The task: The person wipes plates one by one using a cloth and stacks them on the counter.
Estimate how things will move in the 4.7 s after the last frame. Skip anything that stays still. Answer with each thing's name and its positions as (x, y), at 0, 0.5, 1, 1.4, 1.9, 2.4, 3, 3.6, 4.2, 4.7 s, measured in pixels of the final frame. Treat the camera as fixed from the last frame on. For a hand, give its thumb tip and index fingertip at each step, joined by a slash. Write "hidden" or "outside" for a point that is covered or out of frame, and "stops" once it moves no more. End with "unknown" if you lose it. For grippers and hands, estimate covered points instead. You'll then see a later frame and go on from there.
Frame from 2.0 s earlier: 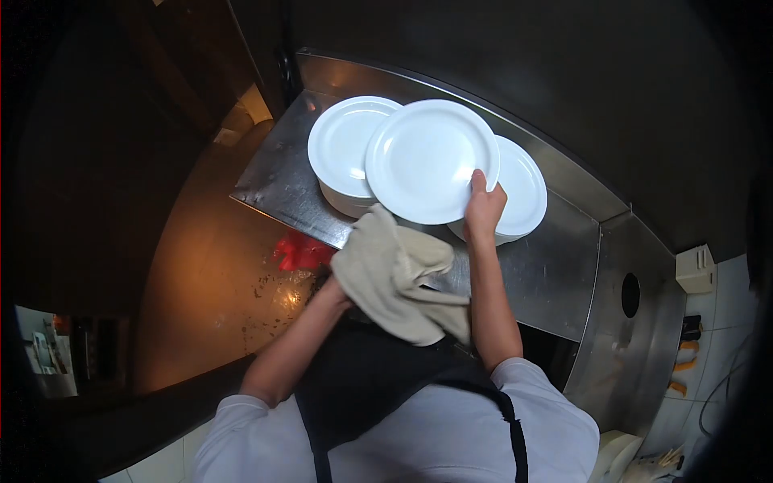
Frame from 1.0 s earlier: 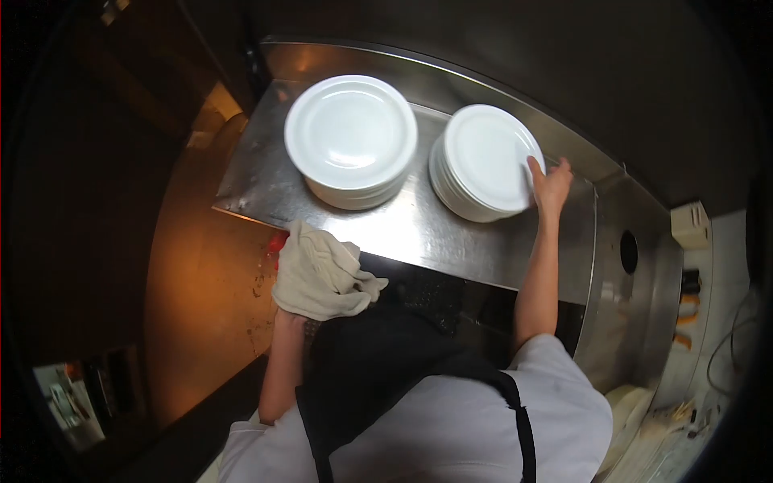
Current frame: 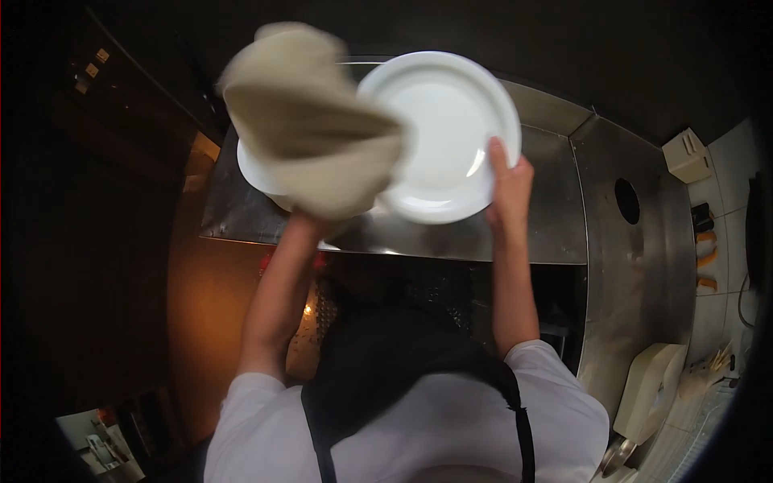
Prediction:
beige cloth: (309, 123) (353, 194) (281, 185) (267, 189) (295, 273) (255, 287) (260, 296) (269, 282) (224, 188) (424, 122)
white round plate: (437, 138) (403, 209) (360, 145) (343, 163) (342, 137) (289, 142) (294, 150) (290, 144) stops
white round plate: hidden (454, 132) (454, 132) (454, 132) (454, 132) (454, 132) (454, 132) (441, 134) (499, 120) (423, 173)
left hand: (367, 166)/(359, 127) (361, 167)/(362, 128) (293, 179)/(287, 159) (276, 186)/(272, 172) (268, 253)/(273, 234) (233, 267)/(246, 256) (234, 282)/(247, 268) (241, 269)/(260, 249) (265, 175)/(270, 140) (426, 138)/(415, 80)
right hand: (493, 139)/(483, 139) (411, 179)/(410, 174) (422, 150)/(414, 139) (398, 142)/(392, 140) (386, 122)/(385, 121) (331, 119)/(342, 98) (253, 122)/(261, 118) (466, 132)/(477, 138) (545, 138)/(538, 136) (470, 168)/(459, 174)

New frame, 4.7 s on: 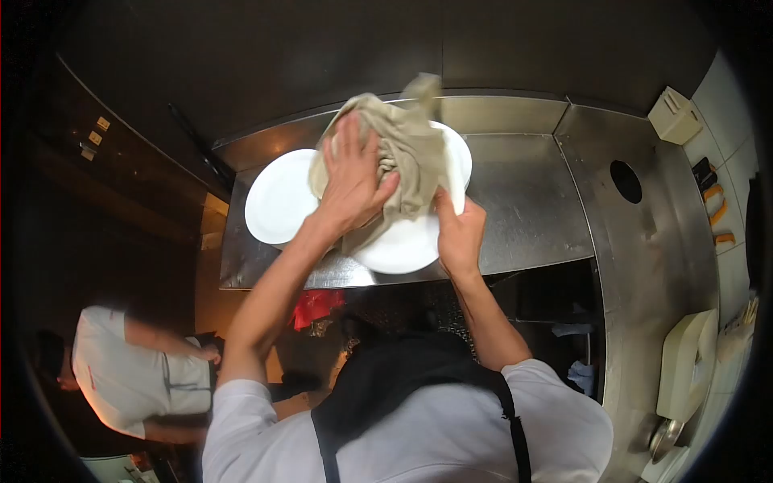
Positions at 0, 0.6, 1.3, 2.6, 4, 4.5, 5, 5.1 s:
beige cloth: (389, 159) (359, 226) (347, 236) (296, 321) (375, 180) (330, 211) (275, 215) (300, 218)
white round plate: (401, 205) (370, 141) (333, 168) (242, 210) stops
white round plate: (459, 155) (459, 155) (459, 155) (459, 155) (385, 176) (387, 214) (350, 159) (339, 137)
left hand: (394, 173)/(372, 124) (345, 207)/(348, 193) (353, 231)/(356, 217) (270, 308)/(284, 288) (411, 224)/(410, 184) (305, 167)/(303, 154) (273, 205)/(278, 190) (296, 210)/(290, 195)
right hand: (438, 192)/(431, 200) (422, 167)/(421, 157) (388, 154)/(390, 148) (362, 157)/(379, 134) (425, 170)/(426, 167) (382, 185)/(383, 186) (395, 156)/(393, 145) (382, 154)/(386, 143)

